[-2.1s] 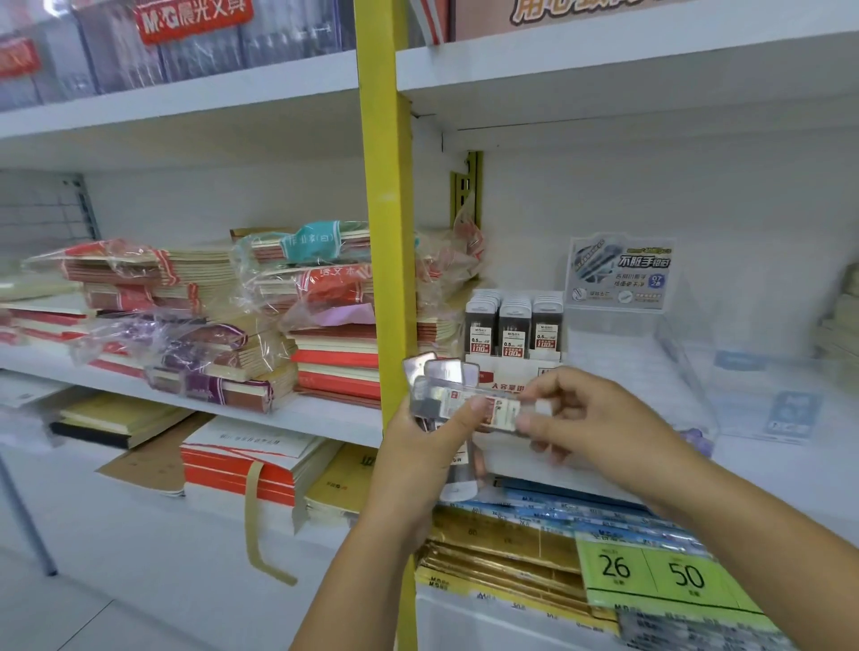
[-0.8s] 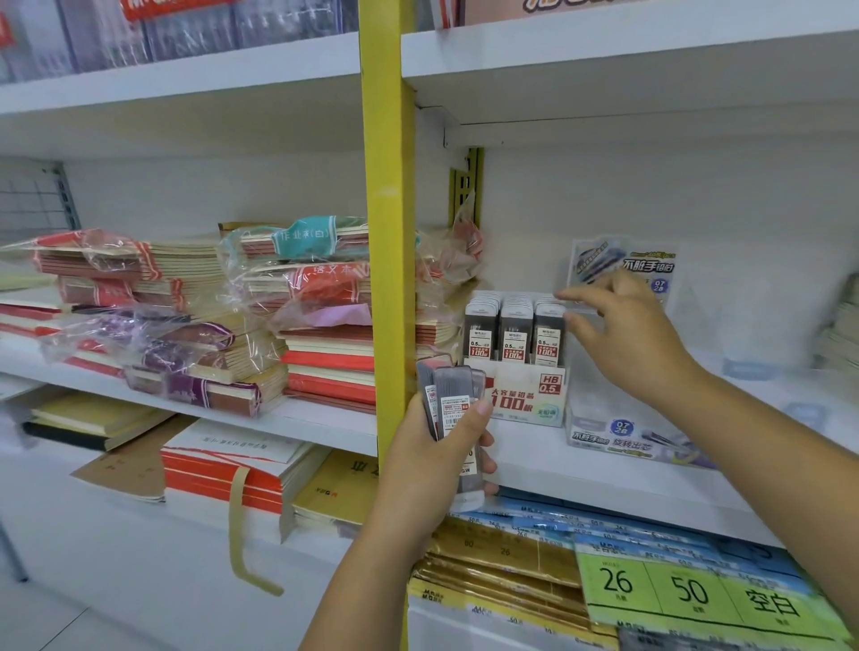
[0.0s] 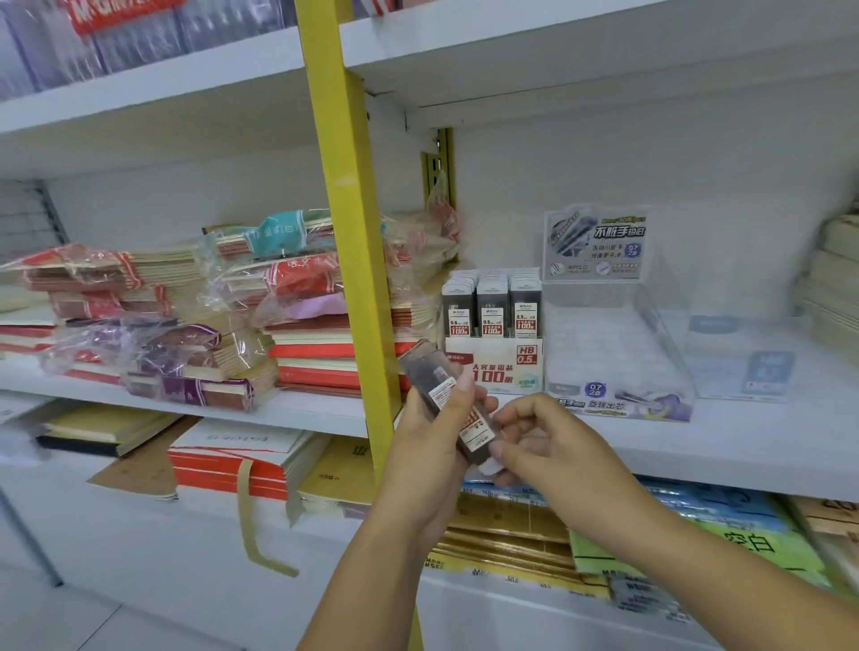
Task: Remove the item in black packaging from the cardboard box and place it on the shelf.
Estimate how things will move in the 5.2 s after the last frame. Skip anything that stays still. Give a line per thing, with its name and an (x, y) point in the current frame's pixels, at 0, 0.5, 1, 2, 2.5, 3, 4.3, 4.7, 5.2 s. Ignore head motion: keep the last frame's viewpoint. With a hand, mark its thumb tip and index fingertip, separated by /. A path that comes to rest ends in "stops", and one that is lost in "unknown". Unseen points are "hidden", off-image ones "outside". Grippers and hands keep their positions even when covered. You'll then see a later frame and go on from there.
black pencil lead case: (463, 416) (539, 295) (522, 294) (521, 307) (521, 307) (521, 307) hidden hidden hidden
black pencil lead case: hidden (429, 385) (428, 382) (496, 409) (490, 397) (526, 287) (511, 299) (511, 299) hidden
black pencil lead case: (432, 385) (417, 396) (416, 391) (468, 407) (439, 348) (442, 355) (504, 354) (545, 267) (526, 314)
left hand: (474, 379)/(477, 365) (456, 386)/(457, 367) (455, 379)/(453, 357) (509, 413)/(514, 392) (442, 384)/(443, 364) (426, 376)/(439, 362) (482, 358)/(470, 317) (510, 384)/(501, 328) (502, 387)/(494, 333)
right hand: (488, 442)/(491, 423) (591, 298)/(566, 288) (522, 259)/(529, 243) (486, 381)/(467, 344) (514, 405)/(512, 382) (531, 289)/(541, 212) (508, 360)/(471, 311) (543, 260)/(546, 216) (526, 298)/(514, 274)

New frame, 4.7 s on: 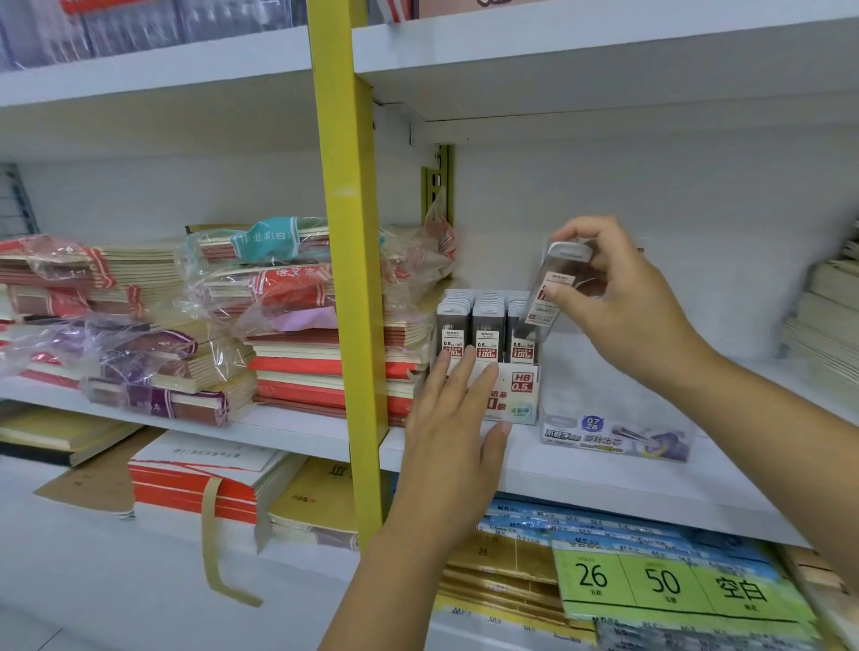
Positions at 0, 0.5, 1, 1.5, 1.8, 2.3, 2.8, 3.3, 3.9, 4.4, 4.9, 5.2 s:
black pencil lead case: (550, 295) (524, 340) stops
bunch of black lead cases: hidden hidden hidden outside outside outside outside outside outside outside outside (501, 641)
left hand: (505, 413)/(498, 354) (495, 415)/(490, 358) (514, 571)/(524, 536) outside outside outside outside outside outside outside outside outside/(553, 624)
right hand: (545, 287)/(554, 243) (523, 323)/(512, 297) (641, 497)/(608, 476) outside outside outside outside outside outside outside outside (560, 650)/(547, 542)

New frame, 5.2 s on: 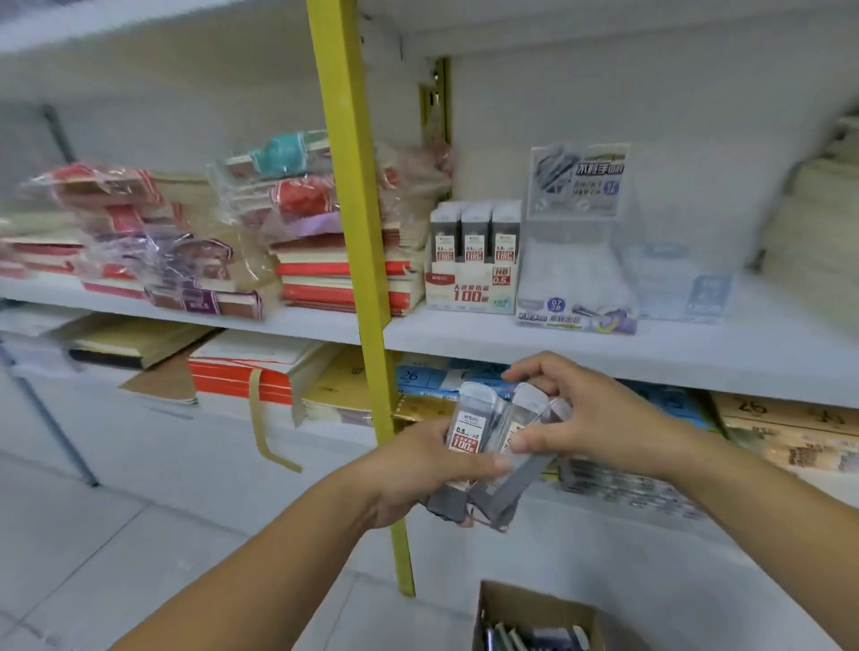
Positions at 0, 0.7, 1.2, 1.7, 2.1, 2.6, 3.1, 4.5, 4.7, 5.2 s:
bunch of black lead cases: (467, 446) (384, 322) (352, 297) (365, 297) (365, 301) (365, 306) (368, 307) (370, 315) stops
black pencil lead case: (526, 463) (434, 254) (398, 200) (413, 236) (353, 198) (353, 198) hidden hidden hidden hidden
black pencil lead case: hidden (404, 304) (371, 283) (387, 283) (405, 287) (454, 194) (441, 252) (424, 250) hidden hidden
black pencil lead case: hidden hidden hidden hidden hidden (386, 285) (389, 287) (455, 203) (444, 231) (433, 248)
left hand: (514, 461)/(510, 442) (416, 315)/(402, 301) (378, 291)/(362, 280) (394, 294)/(376, 281) (407, 291)/(389, 267) (395, 296)/(386, 283) (398, 300)/(390, 289) (405, 298)/(405, 308) (400, 295)/(403, 306) (401, 302)/(403, 298)
right hand: (506, 444)/(503, 379) (462, 247)/(473, 239) (434, 199)/(426, 168) (440, 239)/(438, 212) (400, 273)/(397, 245) (451, 182)/(463, 158) (439, 239)/(435, 212) (464, 183)/(458, 162) (449, 206)/(431, 186) (447, 223)/(439, 200)

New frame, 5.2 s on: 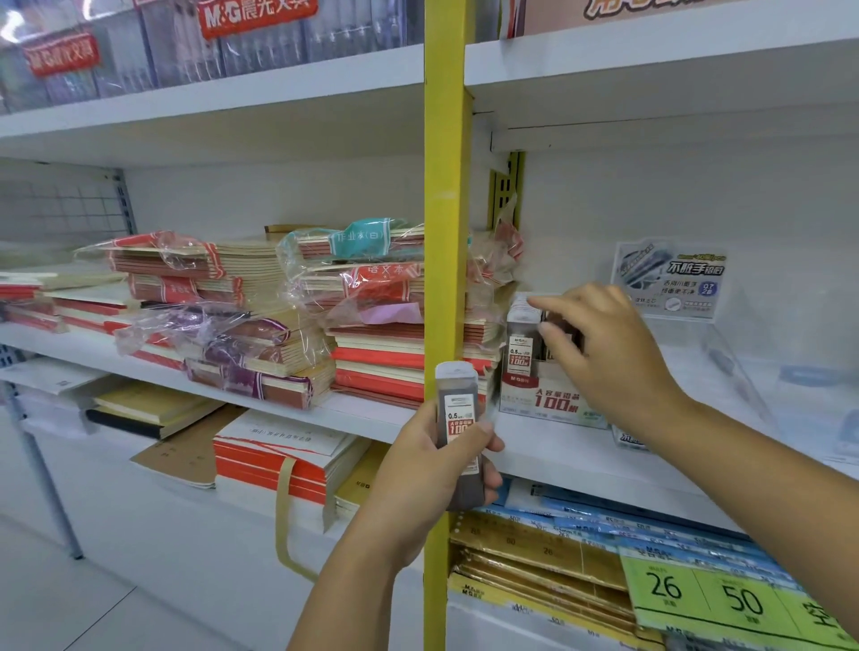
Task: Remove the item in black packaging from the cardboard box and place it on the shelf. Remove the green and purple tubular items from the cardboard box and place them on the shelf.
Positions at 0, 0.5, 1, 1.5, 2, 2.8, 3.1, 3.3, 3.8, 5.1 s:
bunch of black lead cases: (460, 432) (463, 433) (460, 429) (469, 422) (478, 422) (513, 410) (565, 364) (600, 295) (562, 342) hidden
black pencil lead case: hidden (525, 350) (528, 328) (522, 350) (529, 338) (529, 338) (529, 338) (529, 338) (529, 338) hidden
black pencil lead case: hidden hidden hidden hidden (586, 279) (560, 344) (560, 349) (561, 353) hidden hidden
left hand: (491, 417)/(490, 410) (487, 400)/(495, 409) (471, 403)/(487, 399) (483, 396)/(495, 388) (486, 399)/(503, 382) (518, 393)/(535, 381) (560, 388)/(549, 359) (566, 396)/(544, 336) (558, 404)/(544, 341) outside
right hand: (541, 324)/(531, 295) (555, 317)/(559, 305) (533, 301)/(535, 276) (528, 325)/(517, 297) (612, 244)/(617, 243) (571, 321)/(561, 295) (570, 316)/(570, 294) (609, 263)/(624, 247) (555, 319)/(557, 305) outside

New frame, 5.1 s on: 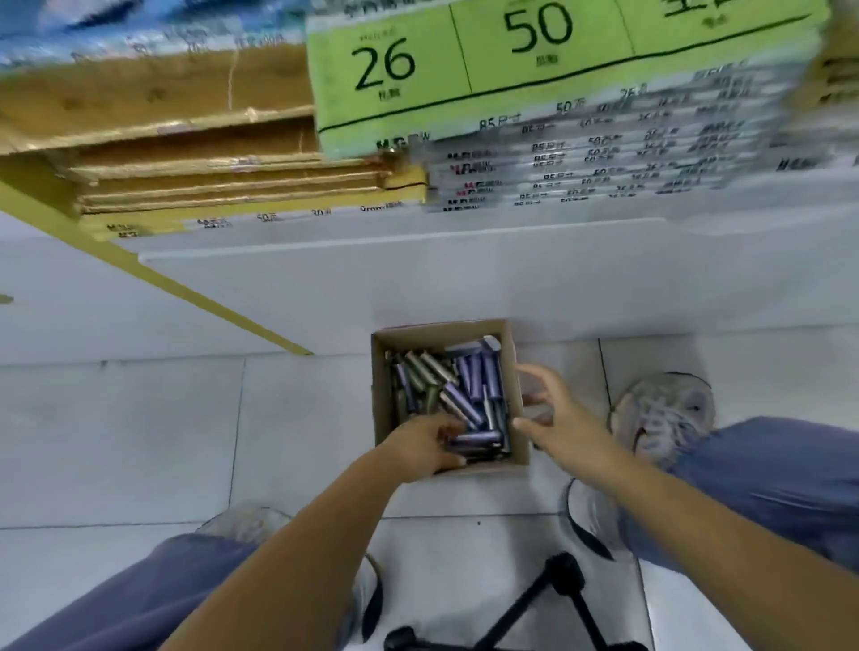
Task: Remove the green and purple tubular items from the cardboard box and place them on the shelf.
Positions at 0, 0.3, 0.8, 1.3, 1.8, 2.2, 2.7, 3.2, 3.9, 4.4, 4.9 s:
bunch of gray-backed lead cases: hidden hidden hidden (449, 411) (352, 419) (357, 412) (373, 414) (521, 419) (543, 408) (545, 410) (483, 416)
black pencil lead case: hidden hidden hidden hidden hidden (433, 370) (438, 385) (516, 359) (547, 350) (549, 351) (471, 353)
left hand: (462, 466)/(459, 431) (469, 458)/(465, 440) (448, 457)/(470, 438) (425, 412)/(435, 399) (341, 437)/(343, 422) (345, 430)/(346, 414) (361, 432)/(362, 414) (505, 437)/(513, 417) (495, 383)/(493, 351) (508, 393)/(499, 374) (453, 387)/(476, 376)
right hand: (508, 418)/(509, 366) (512, 416)/(513, 381) (514, 414)/(512, 378) (515, 415)/(509, 383) (450, 387)/(456, 353) (451, 384)/(462, 351) (442, 409)/(439, 397) (497, 407)/(500, 397) (530, 391)/(535, 375) (533, 391)/(533, 379) (469, 404)/(475, 372)

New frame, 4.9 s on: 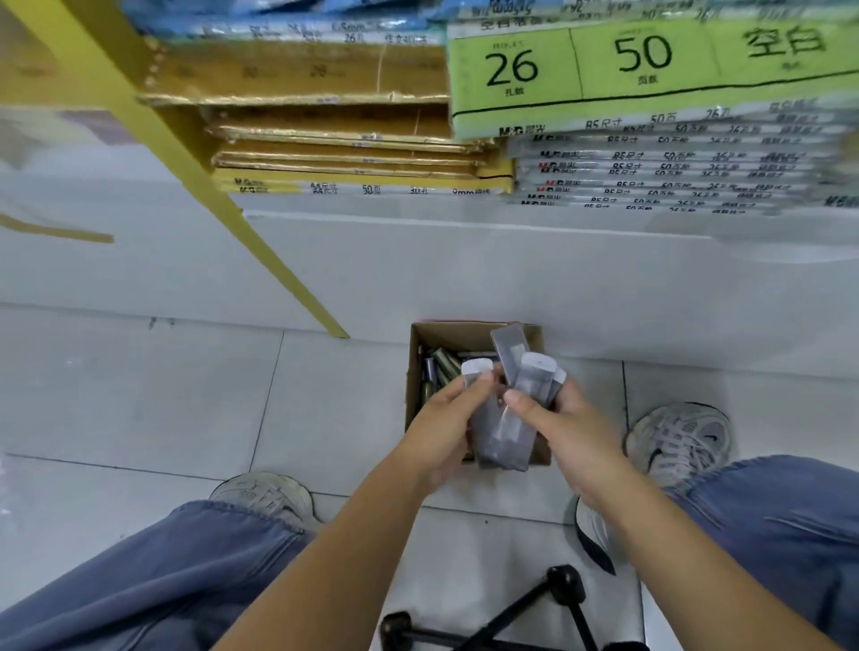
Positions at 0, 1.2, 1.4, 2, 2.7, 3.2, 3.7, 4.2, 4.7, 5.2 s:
bunch of gray-backed lead cases: (514, 407) (348, 441) (350, 440) (346, 432) (243, 246) hidden hidden hidden hidden hidden
black pencil lead case: (510, 346) (318, 395) (321, 394) (318, 386) (187, 15) hidden hidden hidden hidden hidden
black pencil lead case: hidden hidden hidden (421, 378) (361, 178) hidden hidden hidden hidden hidden
left hand: (489, 376)/(509, 370) (356, 432)/(359, 408) (360, 433)/(361, 409) (357, 425)/(359, 399) (245, 207)/(245, 157) unknown
right hand: (504, 392)/(512, 364) (415, 391)/(418, 363) (416, 392)/(418, 365) (422, 372)/(421, 364) (442, 98)/outside unknown

